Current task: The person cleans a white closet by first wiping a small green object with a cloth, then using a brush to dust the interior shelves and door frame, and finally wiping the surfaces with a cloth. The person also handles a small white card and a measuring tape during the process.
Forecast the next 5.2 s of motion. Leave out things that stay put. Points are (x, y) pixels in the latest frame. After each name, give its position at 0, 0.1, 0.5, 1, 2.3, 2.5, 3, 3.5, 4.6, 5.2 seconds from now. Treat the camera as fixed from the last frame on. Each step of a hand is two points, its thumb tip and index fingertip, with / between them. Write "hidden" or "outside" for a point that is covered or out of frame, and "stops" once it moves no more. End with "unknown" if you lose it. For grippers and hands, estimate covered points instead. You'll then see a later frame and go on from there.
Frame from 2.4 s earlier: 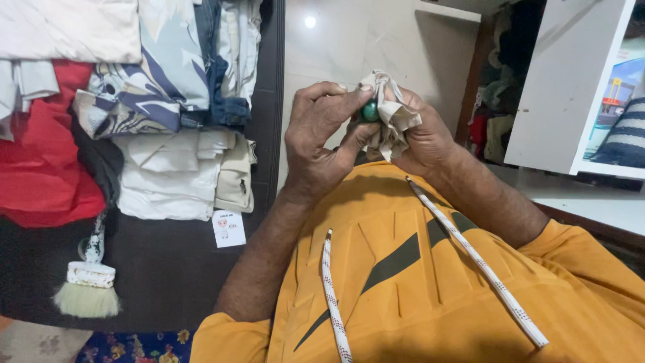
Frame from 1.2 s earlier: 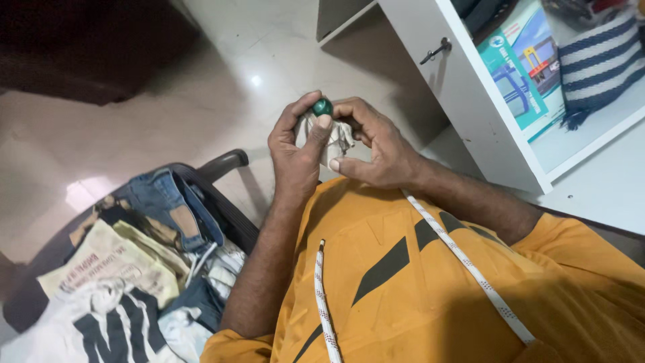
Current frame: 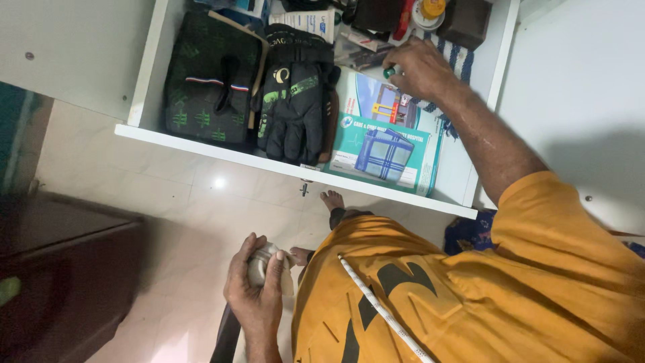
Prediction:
small green object: (390, 72) (386, 70) (376, 37) hidden hidden hidden (333, 9) (333, 9) hidden hidden
crumpled off-white cloth: (266, 267) (269, 264) (269, 263) (270, 259) (273, 246) (272, 245) (274, 245) (280, 241) (258, 276) outside
left hand: (278, 255)/(255, 237) (282, 251)/(259, 233) (280, 254)/(259, 237) (280, 250)/(258, 235) (286, 234)/(264, 220) (287, 234)/(264, 220) (289, 235)/(267, 221) (294, 231)/(273, 216) (215, 310)/(233, 255) outside
right hand: (393, 81)/(388, 67) (391, 79)/(384, 66) (376, 51)/(370, 31) (336, 3)/outside (335, 6)/(335, 2) (335, 6)/outside outside (334, 58)/(326, 24) (289, 276)/(252, 283) outside

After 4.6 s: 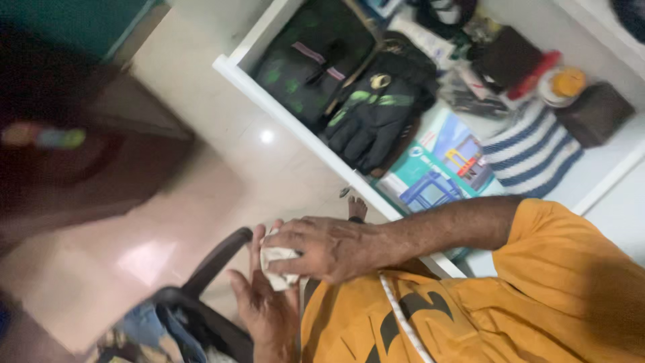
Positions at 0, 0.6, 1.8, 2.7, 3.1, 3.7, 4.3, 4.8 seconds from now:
crumpled off-white cloth: (279, 259) outside outside outside outside outside outside outside
left hand: (230, 270)/(265, 227) outside outside outside outside outside outside outside
right hand: (305, 275)/(273, 265) outside outside outside outside outside outside outside

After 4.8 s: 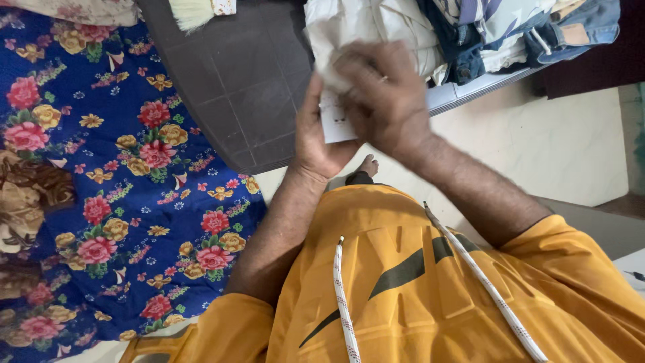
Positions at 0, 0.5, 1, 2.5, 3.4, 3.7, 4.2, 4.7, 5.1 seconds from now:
crumpled off-white cloth: (340, 71) (319, 58) (359, 76) (373, 99) (291, 109) (314, 93) (311, 112) stops
small white printed card: (337, 119) (327, 120) (325, 96) (319, 103) (314, 87) (304, 108) (279, 116) (391, 114) (503, 117)
left hand: (311, 74)/(353, 48) (299, 76)/(346, 52) (289, 67)/(330, 54) (270, 77)/(315, 45) (281, 76)/(315, 47) (277, 76)/(306, 49) (269, 90)/(268, 67) (402, 152)/(391, 73) (450, 55)/(474, 69)
right hand: (340, 105)/(336, 73) (330, 102)/(323, 69) (363, 106)/(363, 80) (367, 108)/(373, 86) (322, 145)/(297, 118) (322, 136)/(304, 110) (314, 141)/(312, 113) (399, 122)/(403, 88) (531, 131)/(545, 96)

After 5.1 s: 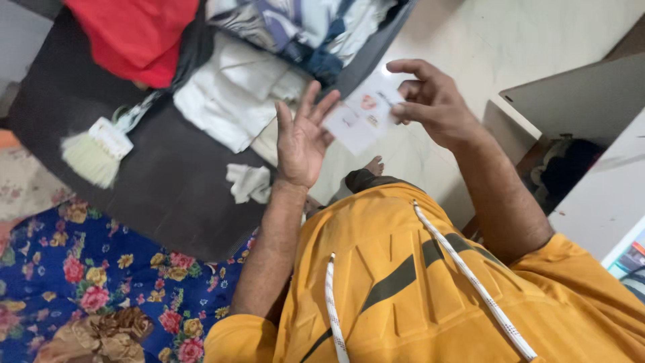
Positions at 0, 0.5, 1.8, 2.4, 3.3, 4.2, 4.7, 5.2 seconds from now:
small white printed card: (364, 112) (524, 68) outside outside outside outside outside outside
left hand: (272, 102)/(317, 81) (470, 65)/(468, 66) outside outside (643, 76)/(630, 73) (595, 91)/(588, 83) (581, 94)/(576, 86) (583, 94)/(575, 87)
right hand: (394, 110)/(389, 68) (541, 63)/(554, 32) outside outside outside outside outside outside

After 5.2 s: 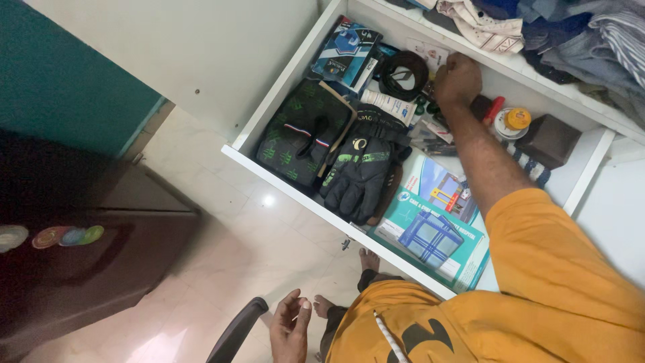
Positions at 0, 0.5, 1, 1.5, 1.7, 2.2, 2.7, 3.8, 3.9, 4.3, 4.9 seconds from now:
left hand: (307, 305)/(299, 293) (310, 302)/(302, 289) (309, 315)/(308, 317) outside outside outside outside outside outside outside outside
right hand: (445, 69)/(446, 65) (430, 86)/(443, 60) (280, 235)/(284, 230) (307, 358)/(294, 354) outside outside outside outside outside outside outside

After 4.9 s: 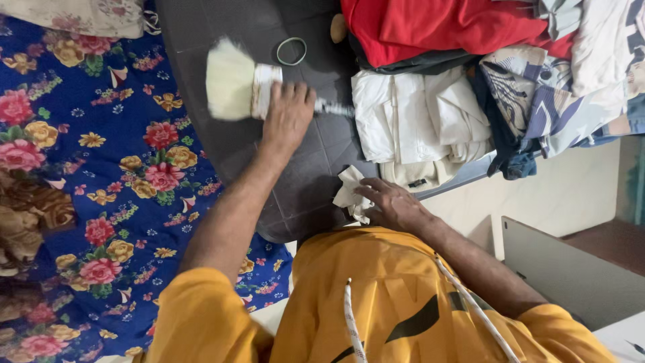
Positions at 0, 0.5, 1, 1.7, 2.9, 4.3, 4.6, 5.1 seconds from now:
crumpled off-white cloth: (352, 194) (352, 194) (352, 194) (352, 194) (381, 188) (454, 232) stops
paint brush with pale bristles: (266, 91) (266, 120) stops
pale green ring band: (291, 51) (291, 51) (321, 85) (284, 167) (377, 213) (476, 284) (481, 293) (473, 297)
left hand: (305, 104)/(307, 93) (301, 91)/(304, 67) (318, 96)/(317, 99) (291, 175)/(287, 156) (330, 210)/(364, 186) (447, 263)/(452, 241) (456, 271)/(453, 261) (449, 272)/(443, 251)
right hand: (365, 214)/(357, 190) (360, 212)/(354, 190) (360, 207)/(356, 187) (314, 155)/(310, 125) (398, 216)/(390, 196) (465, 267)/(463, 248) (463, 257)/(470, 242) (463, 265)/(473, 242)

